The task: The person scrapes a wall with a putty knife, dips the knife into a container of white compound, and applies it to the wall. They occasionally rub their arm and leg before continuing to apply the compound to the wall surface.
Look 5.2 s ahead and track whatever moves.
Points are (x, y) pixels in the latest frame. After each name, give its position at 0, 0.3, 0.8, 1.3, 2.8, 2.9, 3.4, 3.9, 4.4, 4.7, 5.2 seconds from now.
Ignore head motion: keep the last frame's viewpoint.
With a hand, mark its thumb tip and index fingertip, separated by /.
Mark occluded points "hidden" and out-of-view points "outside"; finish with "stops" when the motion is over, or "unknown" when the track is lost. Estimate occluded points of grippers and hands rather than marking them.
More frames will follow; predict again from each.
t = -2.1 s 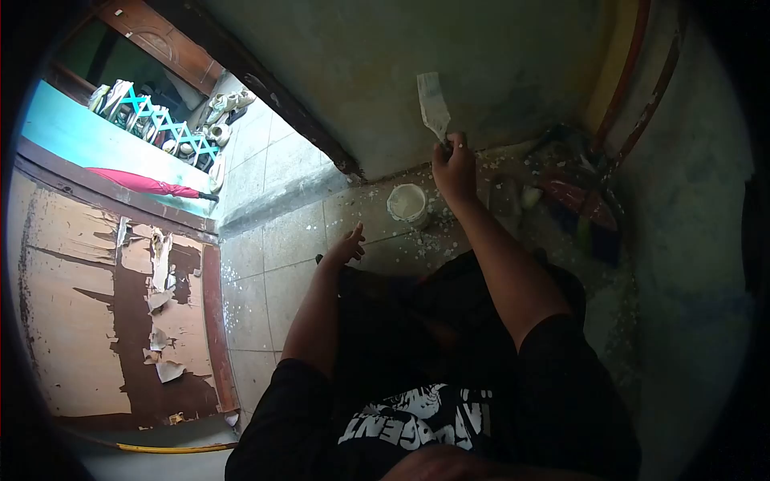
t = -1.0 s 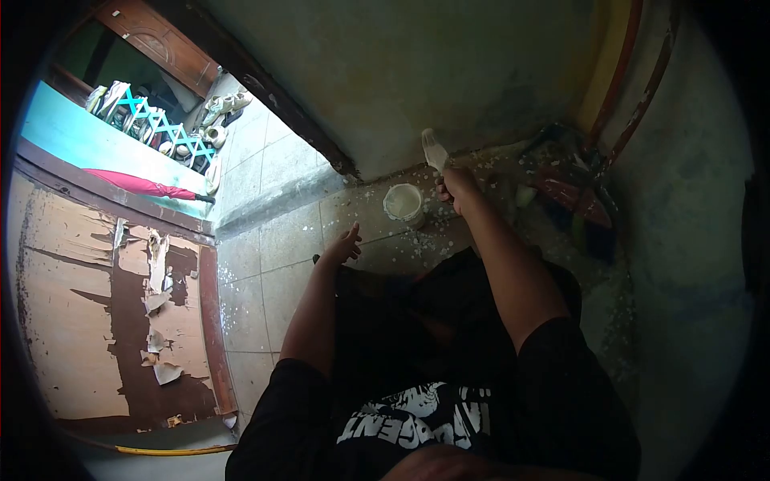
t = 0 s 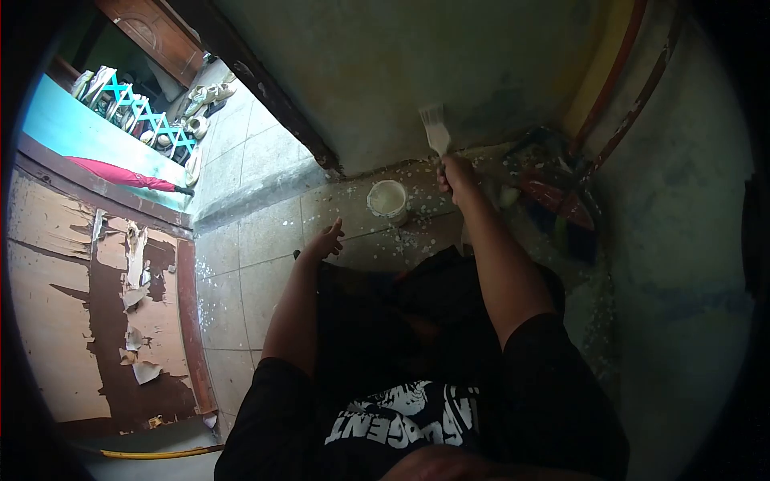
paint-covered flat brush: (439, 141) (439, 149) (479, 66) (461, 137) (465, 110) (463, 114) (390, 118) (376, 136) (387, 121) (404, 107) (409, 112)
left hand: (341, 216)/(343, 232) (340, 216)/(343, 233) (339, 216)/(346, 238) (340, 225)/(342, 238) (348, 235)/(346, 243) (343, 227)/(343, 235) (383, 181)/(400, 188) (382, 191)/(391, 190) (377, 186)/(389, 183) (381, 187)/(392, 184) (370, 188)/(379, 185)
right hand: (444, 153)/(439, 159) (441, 154)/(437, 159) (487, 79)/(473, 86) (463, 150)/(459, 157) (465, 130)/(469, 126) (460, 135)/(454, 137) (388, 143)/(379, 149) (382, 157)/(374, 160) (386, 154)/(382, 153) (406, 134)/(398, 139) (417, 140)/(412, 145)

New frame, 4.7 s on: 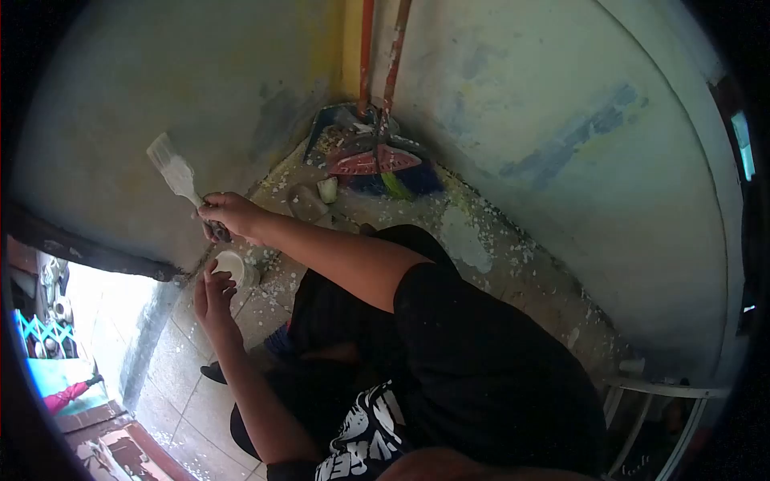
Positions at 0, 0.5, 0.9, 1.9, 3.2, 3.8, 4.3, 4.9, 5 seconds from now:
paint-covered flat brush: (185, 185) (196, 183) (192, 184) (198, 188) (195, 183) (185, 207) (179, 186) (216, 224) (214, 219)
left hand: (210, 272)/(218, 260) (204, 277)/(211, 267) (189, 312)/(190, 301) (245, 410)/(216, 412) (244, 418)/(228, 419) (255, 450)/(241, 449) (244, 416)/(235, 425) (176, 324)/(196, 318) (169, 330)/(191, 321)
right hand: (200, 208)/(198, 217) (217, 203)/(216, 210) (216, 207)/(213, 208) (218, 213)/(215, 216) (201, 218)/(204, 222) (203, 222)/(211, 228) (205, 199)/(210, 208) (234, 220)/(241, 226) (225, 216)/(232, 224)

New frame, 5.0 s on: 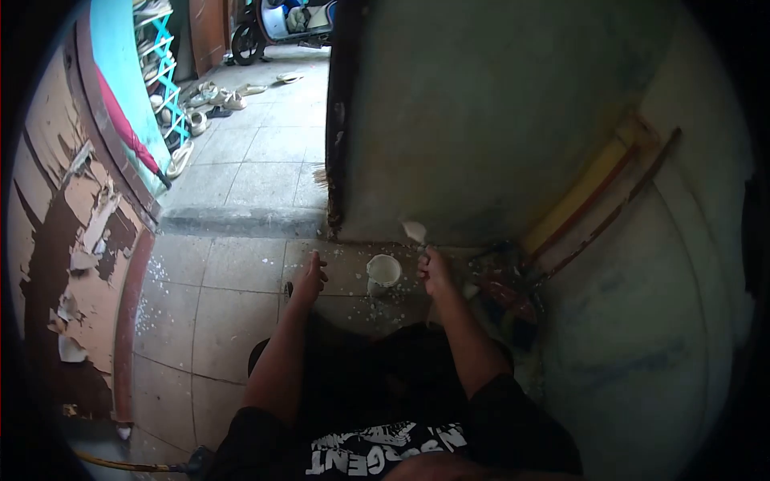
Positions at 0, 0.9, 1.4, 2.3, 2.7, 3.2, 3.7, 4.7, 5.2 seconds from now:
paint-covered flat brush: (419, 237) (410, 217) (406, 215) (382, 258) (385, 259) (400, 243) (409, 232) (403, 239) (393, 249)
left hand: (315, 250)/(326, 263) (307, 225)/(320, 228) (358, 244)/(356, 252) (328, 234)/(341, 243) (324, 232)/(338, 241) (327, 237)/(336, 244) (334, 241)/(339, 246) (405, 259)/(394, 249) (402, 255)/(393, 253)
right hand: (426, 242)/(425, 251) (413, 240)/(409, 244) (424, 225)/(429, 229) (380, 242)/(394, 248) (384, 243)/(396, 249) (390, 239)/(395, 249) (405, 243)/(409, 239) (398, 244)/(403, 238) (476, 281)/(480, 286)

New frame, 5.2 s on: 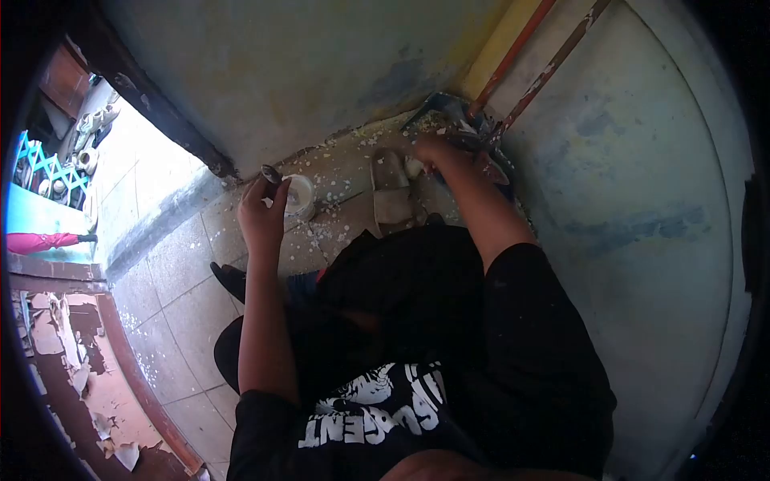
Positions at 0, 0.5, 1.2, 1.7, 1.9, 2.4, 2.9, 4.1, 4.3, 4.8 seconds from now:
paint-covered flat brush: (273, 178) (273, 190) (297, 202) (284, 192) (267, 191) (278, 181) (289, 175) (289, 185) (289, 182) (291, 179)
small pale plastic cup: (414, 167) (488, 195) (594, 413) hidden hidden hidden hidden hidden hidden hidden
left hand: (286, 179)/(277, 181) (279, 185)/(272, 182) (292, 192)/(280, 188) (275, 195)/(274, 186) (278, 190)/(266, 196) (285, 193)/(276, 184) (241, 184)/(244, 183) stops
right hand: (414, 155)/(423, 158) (501, 203)/(496, 195) (568, 389)/(569, 389) (556, 289)/(558, 287) (501, 213)/(503, 198) (262, 189)/(263, 172) (282, 169)/(292, 166) (278, 179)/(290, 171) (280, 177)/(288, 172) (289, 160)/(292, 165)

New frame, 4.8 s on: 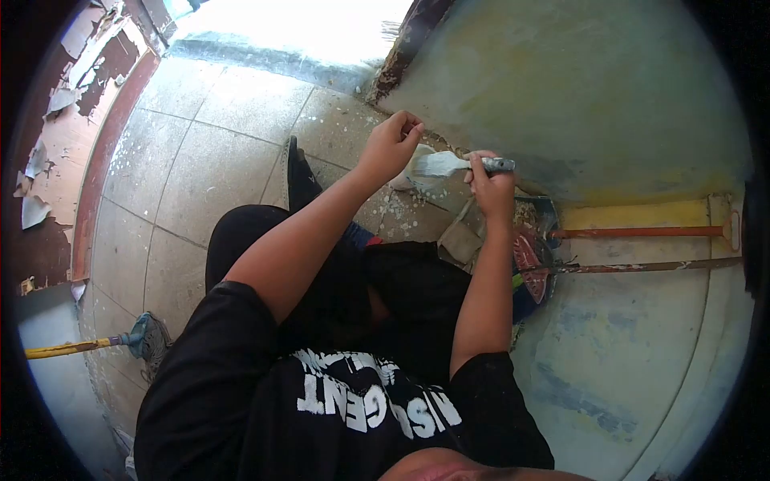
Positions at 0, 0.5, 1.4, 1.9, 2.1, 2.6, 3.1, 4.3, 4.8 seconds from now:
paint-covered flat brush: (457, 164) (471, 167) (635, 176) (632, 165) (637, 166) (624, 161) (633, 169) (561, 177) (658, 173)
left hand: (422, 125)/(415, 124) (416, 121)/(413, 123) (422, 133)/(421, 133) (422, 135)/(421, 133) (423, 137)/(422, 135) (424, 136)/(423, 134) (429, 139)/(427, 137) stops
right hand: (473, 152)/(467, 156) (500, 158)/(493, 162) (630, 215)/(633, 197) (624, 196)/(626, 181) (628, 199)/(631, 184) (620, 197)/(620, 180) (626, 205)/(627, 188) (567, 193)/(565, 187) (649, 210)/(649, 198)

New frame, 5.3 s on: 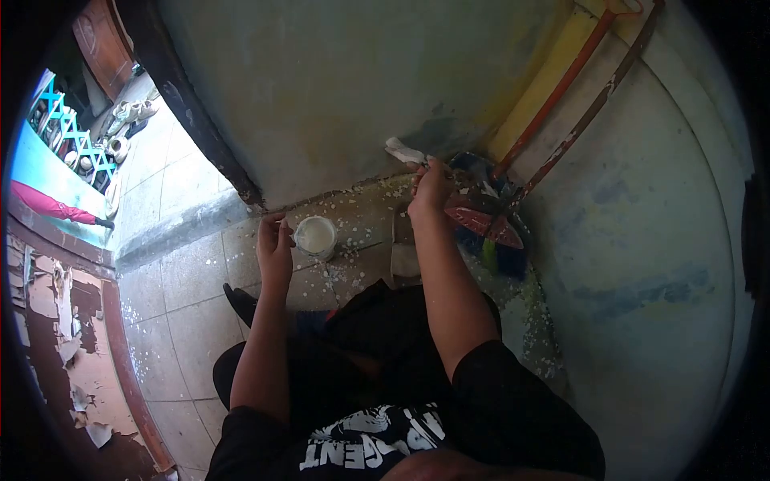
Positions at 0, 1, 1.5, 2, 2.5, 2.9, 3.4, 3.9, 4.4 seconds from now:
paint-covered flat brush: (413, 156) (404, 153) (399, 164) (398, 171) (416, 115) (440, 84) (400, 167) (404, 100) (455, 150)
left hand: (285, 220)/(284, 214) (277, 219)/(278, 216) (278, 217)/(277, 212) (276, 218)/(275, 213) (276, 218)/(275, 213) (275, 219)/(274, 214) (277, 220)/(275, 215) (273, 218)/(273, 213) (394, 283)/(391, 268)
right hand: (430, 156)/(427, 156) (427, 166)/(423, 162) (424, 167)/(418, 166) (417, 169)/(413, 171) (445, 131)/(439, 125) (476, 119)/(466, 106) (421, 163)/(415, 170) (437, 110)/(429, 109) (464, 137)/(456, 144)

